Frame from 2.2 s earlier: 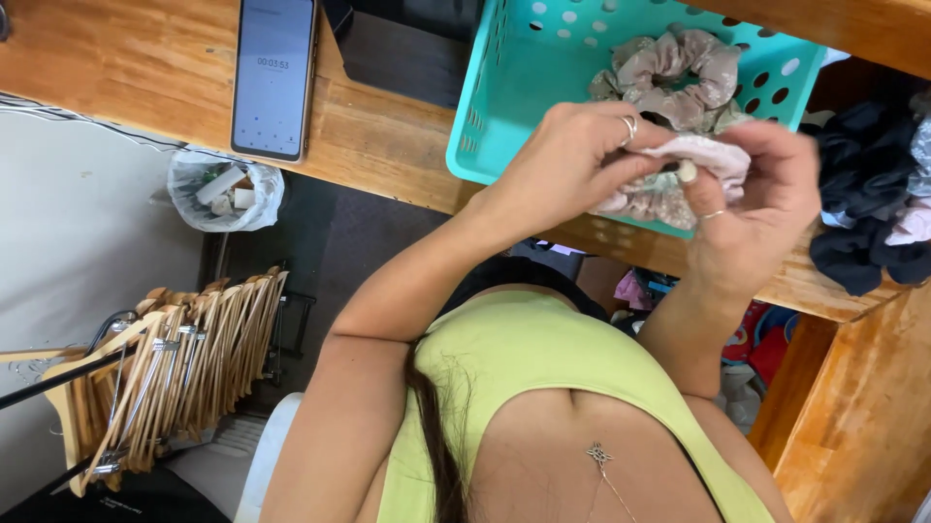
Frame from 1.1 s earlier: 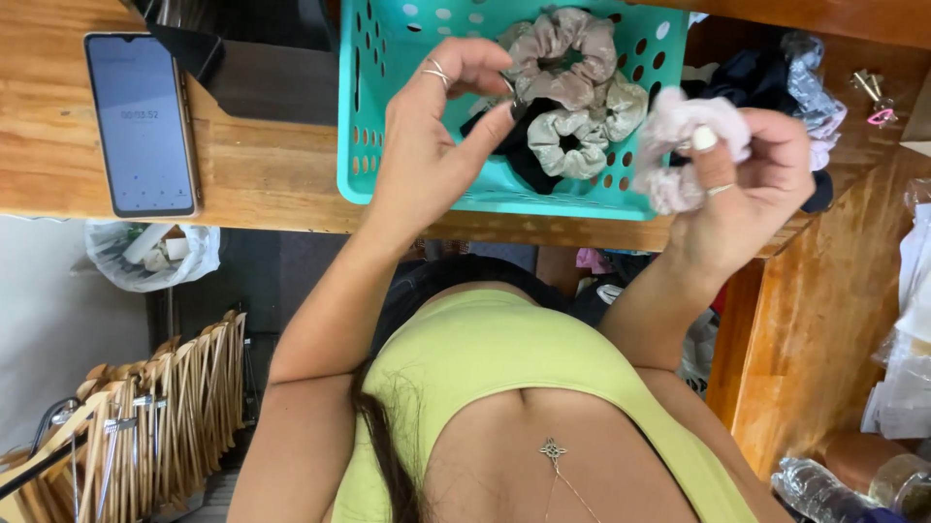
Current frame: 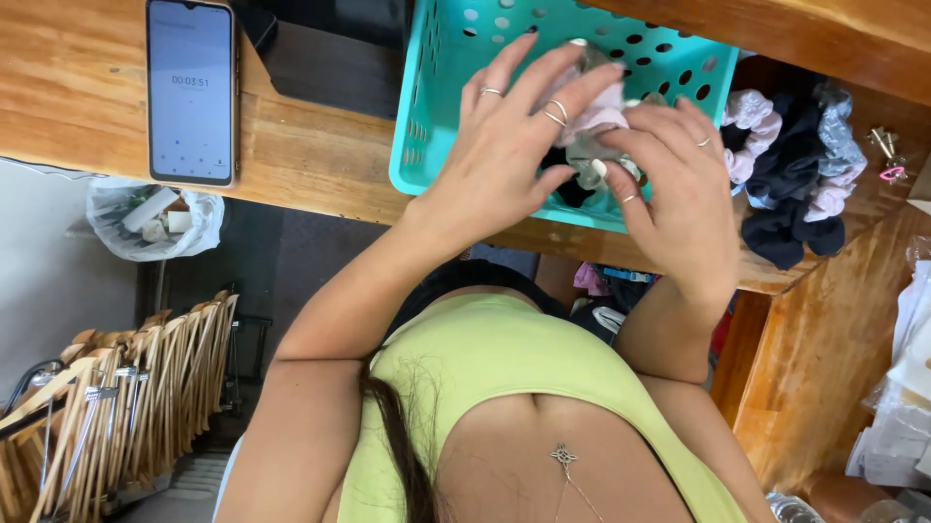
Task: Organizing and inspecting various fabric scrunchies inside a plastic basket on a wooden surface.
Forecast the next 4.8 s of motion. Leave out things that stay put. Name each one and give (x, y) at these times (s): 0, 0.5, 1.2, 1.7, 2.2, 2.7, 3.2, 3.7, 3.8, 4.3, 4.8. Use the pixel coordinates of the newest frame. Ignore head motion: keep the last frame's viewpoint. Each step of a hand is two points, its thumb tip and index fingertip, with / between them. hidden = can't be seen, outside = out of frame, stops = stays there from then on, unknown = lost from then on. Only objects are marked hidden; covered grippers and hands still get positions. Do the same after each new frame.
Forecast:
pink satin scrunchie: (596, 99) (607, 127) (631, 114) (792, 84) stops
cream satin scrunchie: (589, 157) (589, 157) (589, 157) (589, 157) (620, 146) (604, 163) (616, 138) (595, 146) (606, 176) (660, 182) (782, 158)
left hand: (571, 158)/(606, 78) (583, 123)/(562, 117) (555, 138)/(544, 54) (523, 133)/(537, 63) (562, 171)/(568, 133) (586, 142)/(604, 124) (588, 171)/(595, 85) (581, 148)/(596, 59) (582, 182)/(617, 106) (569, 167)/(599, 70) (585, 154)/(597, 126)
right hand: (612, 159)/(609, 140) (624, 158)/(672, 101) (667, 168)/(700, 146) (820, 162)/(866, 142) (674, 138)/(676, 122) (618, 194)/(668, 87) (632, 146)/(647, 128) (621, 181)/(625, 147) (630, 178)/(627, 143) (663, 187)/(667, 146) (828, 168)/(852, 165)

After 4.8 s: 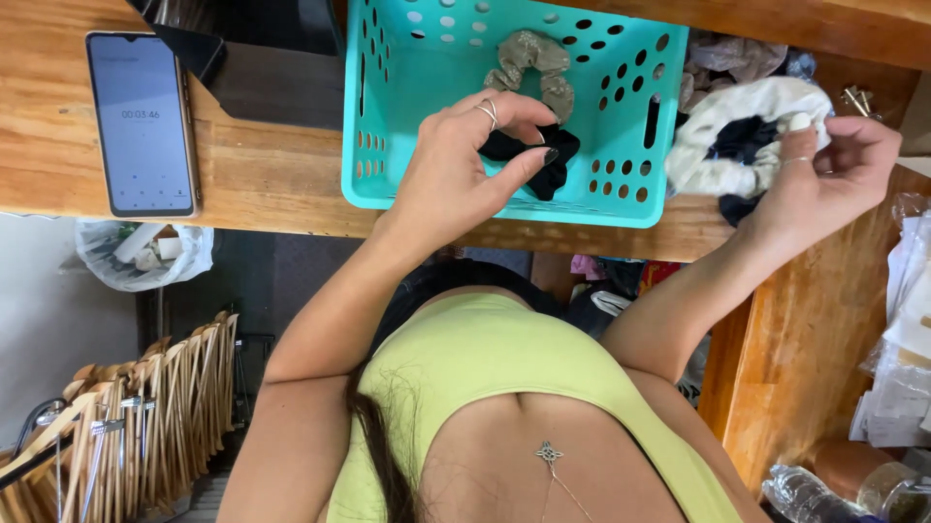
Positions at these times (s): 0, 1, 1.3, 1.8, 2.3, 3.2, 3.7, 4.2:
taupe satin scrunchie: (531, 73) (531, 73) (531, 73) (531, 73) (531, 73) (531, 73) (540, 83) (584, 147)
black scrunchie: (538, 155) (535, 143) (569, 123) (568, 146) (760, 163) (775, 161) (782, 160) (782, 160)
left hand: (542, 150)/(550, 120) (522, 180)/(533, 154) (538, 186)/(568, 89) (536, 131)/(530, 87) (558, 163)/(551, 102) (556, 228)/(542, 203) (541, 191)/(532, 167) (552, 147)/(557, 110)
right hand: (800, 137)/(822, 132) (566, 154)/(557, 151) (629, 116)/(618, 101) (603, 157)/(618, 131) (814, 159)/(843, 143) (707, 114)/(698, 92) (583, 138)/(568, 155) (623, 150)/(649, 127)

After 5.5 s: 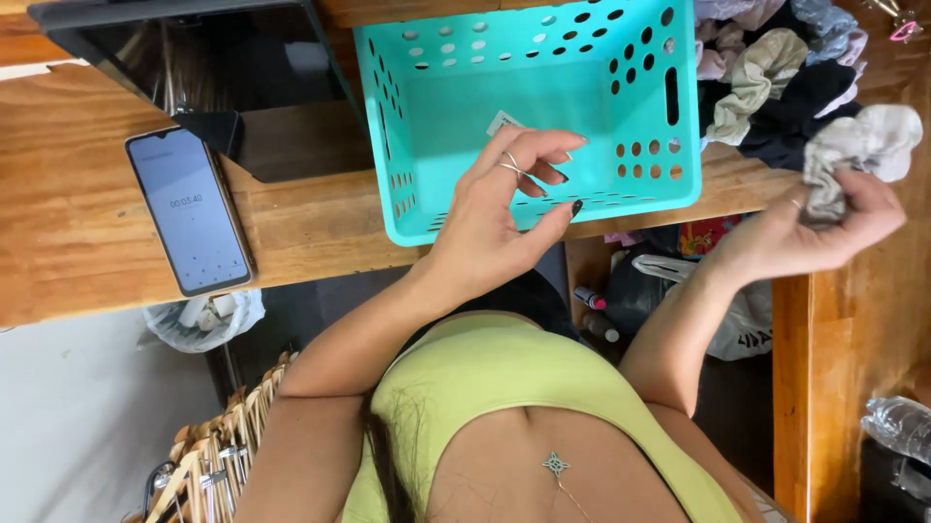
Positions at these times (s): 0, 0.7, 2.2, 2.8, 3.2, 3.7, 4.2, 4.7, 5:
pale pink scrunchie: (716, 55) (716, 55) (578, 130) (488, 103) (474, 118) stops
pink satin scrunchie: (739, 12) (739, 12) (715, 5) (824, 64) (701, 132) (609, 157) (584, 100) (562, 107) (562, 108)
cream satin scrunchie: (756, 83) (756, 83) (756, 83) (756, 83) (756, 83) (756, 83) (756, 83) (730, 110) (776, 75)
taupe satin scrunchie: (855, 154) (749, 202) stops
left hand: (566, 203)/(581, 144) (571, 194)/(581, 167) (553, 138)/(548, 122) (445, 142)/(478, 105) (595, 156)/(551, 57) (570, 163)/(586, 74) (553, 142)/(577, 93) (558, 160)/(559, 112) (630, 155)/(623, 64)
right hand: (818, 178)/(831, 167) (725, 100)/(761, 58) (739, 26)/(732, 19) (872, 65)/(880, 55) (764, 104)/(782, 92) (622, 145)/(629, 108) (636, 97)/(648, 53) (760, 93)/(758, 63) (824, 64)/(844, 53)

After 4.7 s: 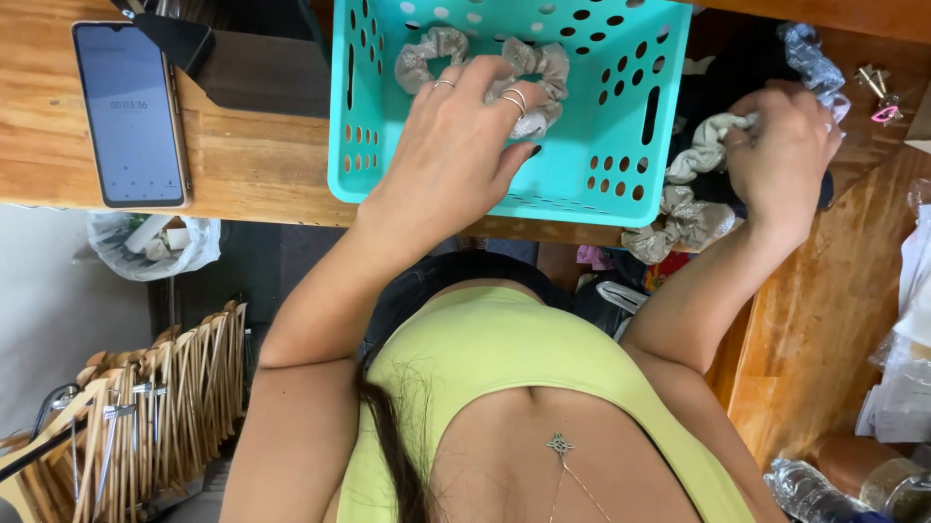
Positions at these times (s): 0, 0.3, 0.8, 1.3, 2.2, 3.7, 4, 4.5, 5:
pink satin scrunchie: (532, 84) (527, 82) (516, 77) (499, 70) stops
cream satin scrunchie: (708, 145) (746, 103) (589, 127) (440, 146) (401, 133) stops
black scrunchie: hidden hidden hidden hidden (607, 166) (468, 147) stops
light blue scrunchie: hidden hidden hidden hidden hidden (769, 75) (591, 177) (555, 140) (547, 145)
left hand: (525, 147)/(535, 96) (595, 157)/(600, 53) (539, 106)/(538, 73) (408, 104)/(423, 111) (588, 169)/(631, 56) (546, 145)/(559, 38) (550, 143)/(585, 115) (538, 147)/(522, 34) (537, 136)/(535, 81)
right hand: (741, 137)/(745, 106) (795, 106)/(815, 100) (661, 114)/(698, 78) (828, 107)/(837, 92) (648, 140)/(647, 123) (744, 125)/(756, 104) (652, 150)/(656, 117) (602, 128)/(590, 111) (693, 109)/(682, 106)

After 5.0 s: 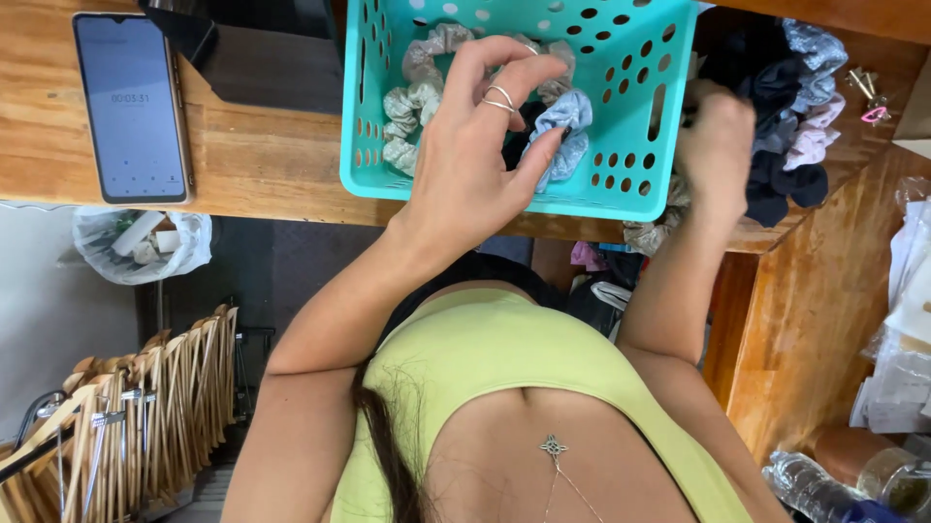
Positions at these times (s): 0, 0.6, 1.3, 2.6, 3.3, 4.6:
ivory white scrunchie: hidden (661, 123) (572, 61) (580, 60) stops
black satin scrunchie: hidden hidden hidden (526, 41) (412, 40) (404, 47)
grey patterned scrunchie: (815, 61) (815, 61) (815, 61) (815, 61) (815, 61) (608, 109)
left hand: (558, 129)/(560, 72) (618, 149)/(596, 25) (586, 158)/(599, 87) (471, 71)/(504, 36) (475, 121)/(449, 83) (576, 154)/(564, 17)
right hand: (695, 107)/(684, 104) (717, 144)/(734, 115) (705, 63)/(700, 41) (628, 87)/(643, 56) (818, 145)/(833, 116) (671, 97)/(703, 87)

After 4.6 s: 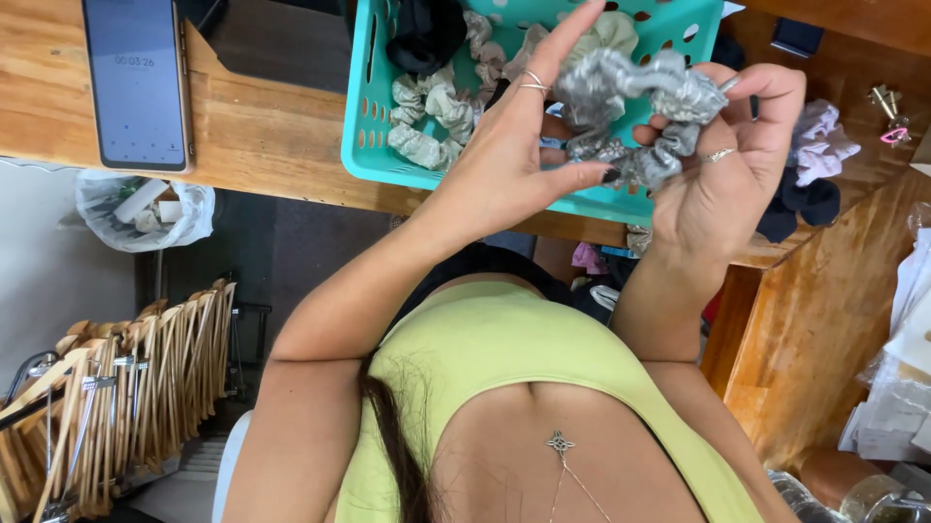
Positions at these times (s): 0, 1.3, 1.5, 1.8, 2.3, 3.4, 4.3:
taupe satin scrunchie: (640, 240) (677, 170) (652, 156) (580, 162) (492, 124) (464, 105) (464, 105)
grey patterned scrunchie: (640, 113) (565, 43) stops
black fabric scrunchie: hidden hidden hidden hidden hidden (641, 177) (602, 132)
left hand: (598, 158)/(601, 13) (624, 208)/(658, 97) (587, 168)/(596, 132) (531, 159)/(591, 83) (466, 95)/(456, 47) (613, 183)/(649, 119) (597, 176)/(597, 82)
right hand: (703, 106)/(739, 98) (720, 196)/(754, 181) (708, 153)/(731, 125) (592, 170)/(605, 106) (705, 96)/(776, 71) (639, 178)/(673, 139) (699, 159)/(738, 113)

